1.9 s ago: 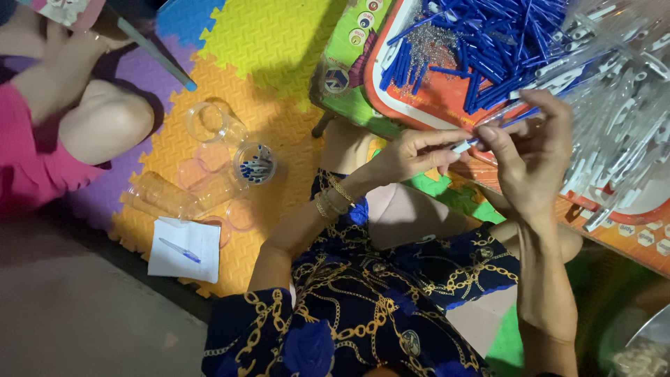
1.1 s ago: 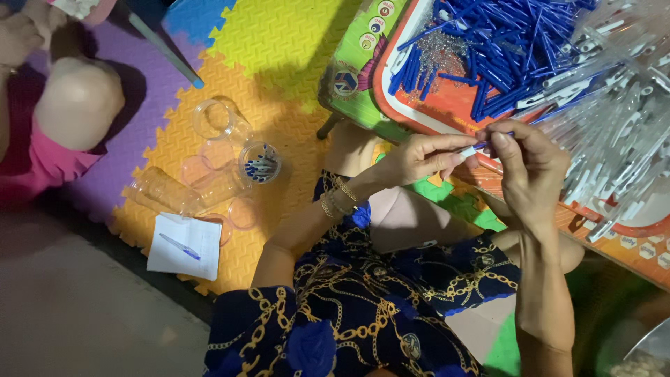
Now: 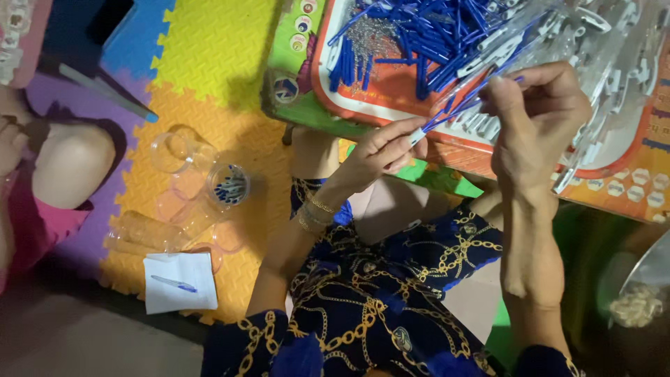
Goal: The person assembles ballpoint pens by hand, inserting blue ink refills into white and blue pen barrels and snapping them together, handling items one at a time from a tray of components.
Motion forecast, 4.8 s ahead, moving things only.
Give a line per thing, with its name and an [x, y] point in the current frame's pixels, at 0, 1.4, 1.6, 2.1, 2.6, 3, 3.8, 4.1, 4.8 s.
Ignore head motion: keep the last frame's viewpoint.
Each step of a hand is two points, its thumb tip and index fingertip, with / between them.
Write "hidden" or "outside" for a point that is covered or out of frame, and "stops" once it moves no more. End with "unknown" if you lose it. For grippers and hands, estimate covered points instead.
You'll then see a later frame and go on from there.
clear pen barrel with white clip: [415, 137] [398, 126] [402, 129] [395, 125] [405, 111] [403, 106] [399, 98] [412, 109] [411, 105]
thin blue ink refill: [461, 108] [415, 103] [420, 105] [446, 92] [470, 76] [466, 81] [470, 89] [470, 98] [473, 96]
left hand: [409, 142]/[430, 122] [395, 120]/[414, 102] [402, 118]/[421, 105] [401, 106]/[417, 107] [414, 99]/[425, 99] [383, 119]/[377, 112] [394, 111]/[392, 97] [399, 97]/[389, 110] [422, 112]/[410, 107]
right hand: [506, 76]/[517, 85] outside [421, 94]/[422, 82] [478, 56]/[476, 60] [517, 39]/[511, 48] [510, 49]/[503, 53] [513, 61]/[508, 61] [511, 74]/[507, 76] [516, 75]/[513, 76]

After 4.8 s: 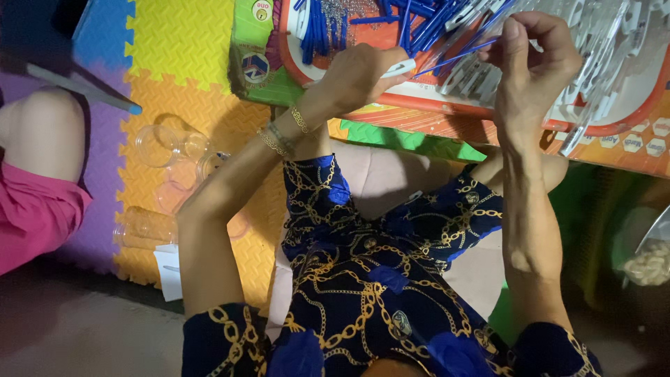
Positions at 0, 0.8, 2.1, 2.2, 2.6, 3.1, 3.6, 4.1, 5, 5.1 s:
clear pen barrel with white clip: [397, 70] [400, 81] [397, 144] [387, 146] [334, 158] [316, 149] [323, 138] [334, 125] [371, 94] [376, 92]
thin blue ink refill: [463, 55] [462, 78] hidden hidden hidden hidden hidden hidden hidden hidden
left hand: [410, 77]/[396, 74] [418, 97]/[399, 83] [403, 147]/[424, 137] [393, 151]/[411, 150] [339, 158]/[345, 130] [319, 150]/[322, 132] [333, 148]/[328, 121] [336, 134]/[341, 108] [390, 104]/[383, 71] [392, 103]/[387, 70]
right hand: [512, 24]/[509, 25] [452, 76]/[442, 75] [412, 175]/[418, 166] [396, 188]/[398, 183] [410, 202]/[406, 199] [576, 17]/[583, 13] [479, 4]/outside [380, 7]/outside [391, 119]/[403, 106] [388, 123]/[401, 106]

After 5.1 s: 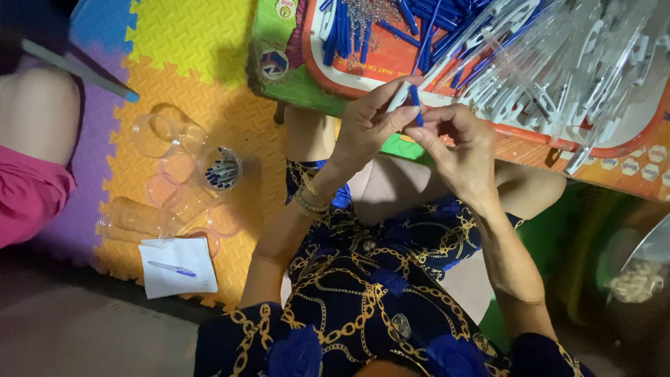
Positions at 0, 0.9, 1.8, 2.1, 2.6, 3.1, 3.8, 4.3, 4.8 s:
clear pen barrel with white clip: [398, 98] [421, 123] [427, 131] [424, 133] [419, 133] [419, 132] [425, 122] [245, 126] [171, 158]
blue pen plunger tube: [417, 106] [429, 148] [465, 122] [469, 116] [470, 119] [451, 123] [445, 114] [261, 139] [152, 154]
left hand: [413, 110]/[410, 77] [437, 141]/[450, 107] [437, 144]/[451, 114] [426, 148]/[443, 123] [423, 145]/[437, 121] [423, 145]/[433, 120] [429, 133]/[442, 114] [258, 133]/[260, 144] [181, 152]/[175, 154]
right hand: [407, 129]/[421, 114] [439, 119]/[439, 108] [498, 106]/[497, 109] [481, 109]/[490, 97] [488, 110]/[503, 105] [465, 114]/[476, 108] [453, 121]/[449, 113] [505, 112]/[498, 109] [532, 96]/[529, 93]

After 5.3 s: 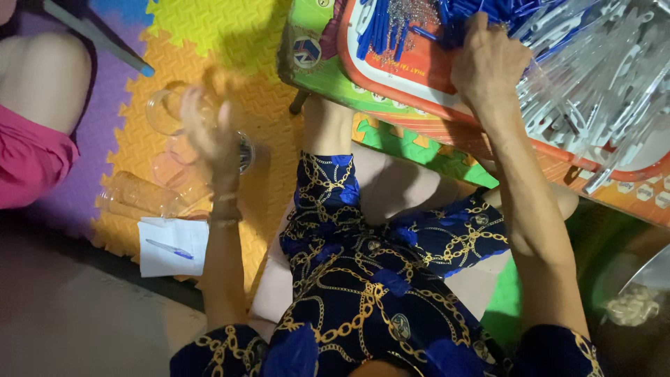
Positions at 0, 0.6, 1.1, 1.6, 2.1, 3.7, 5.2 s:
thin blue ink refill: hidden hidden hidden [529, 35] [476, 14] hidden hidden
left hand: [226, 103]/[204, 92] [387, 11]/[400, 29] [407, 22]/[415, 17] [446, 4]/outside [453, 10]/[452, 20] [444, 13]/[443, 21] [420, 31]/[416, 20]
right hand: [475, 43]/[480, 31] [508, 48]/outside [518, 31]/outside [540, 25]/[530, 33] [464, 15]/[463, 34] [462, 13]/[461, 35] [453, 16]/[452, 37]

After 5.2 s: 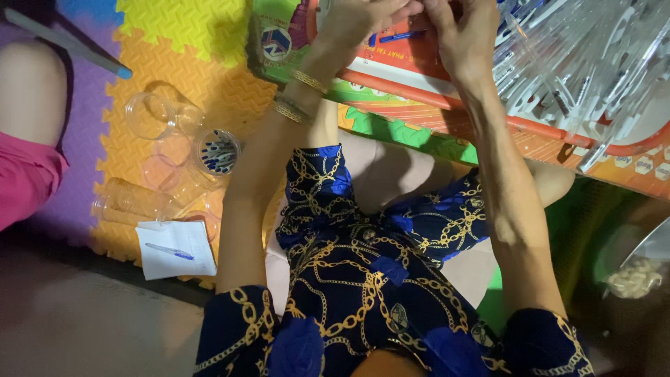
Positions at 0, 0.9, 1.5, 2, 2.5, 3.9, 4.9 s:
thin blue ink refill: hidden [495, 21] [480, 28] [447, 49] [430, 80] [460, 119] hidden
clear pen barrel with white clip: hidden hidden hidden hidden hidden [475, 121] [430, 125]
left hand: [394, 8]/outside [411, 2]/outside [412, 7]/outside [417, 17]/[427, 10] [420, 30]/[432, 10] [416, 75]/[420, 111] [439, 109]/[444, 131]
right hand: outside/[428, 12] [490, 11]/[503, 19] [472, 22]/[484, 26] [434, 56]/[458, 41] [565, 71]/[568, 60] [474, 130]/[473, 101] [412, 140]/[423, 142]

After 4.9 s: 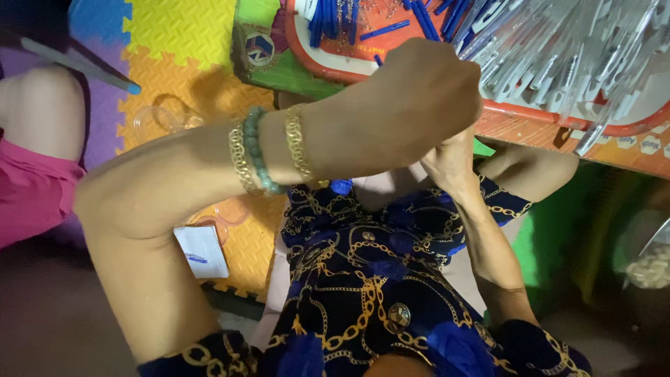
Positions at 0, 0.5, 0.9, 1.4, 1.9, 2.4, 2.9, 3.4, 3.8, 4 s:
clear pen barrel with white clip: [415, 120] [396, 123] [351, 113] [364, 97] [385, 95] [395, 107] [400, 112] [404, 119] [403, 117] [402, 114]
blue pen plunger tube: [424, 22] [424, 22] [424, 22] [426, 23] [423, 78] [439, 80] [431, 86] [424, 99] [420, 102] [412, 102]
left hand: [422, 104]/[427, 126] [402, 135]/[394, 82] [351, 107]/[360, 85] [369, 103]/[371, 69] [382, 108]/[392, 71] [391, 121]/[409, 89] [396, 127]/[413, 93] [395, 133]/[416, 100] [393, 125]/[418, 97] [392, 123]/[416, 101]
right hand: [402, 137]/[414, 138] [388, 126]/[384, 121] [417, 71]/[425, 53] [435, 34]/[444, 35] [440, 83]/[442, 70] [442, 94]/[446, 84] [443, 74]/[443, 57] [440, 84]/[445, 60] [429, 88]/[444, 78] [422, 89]/[430, 78]

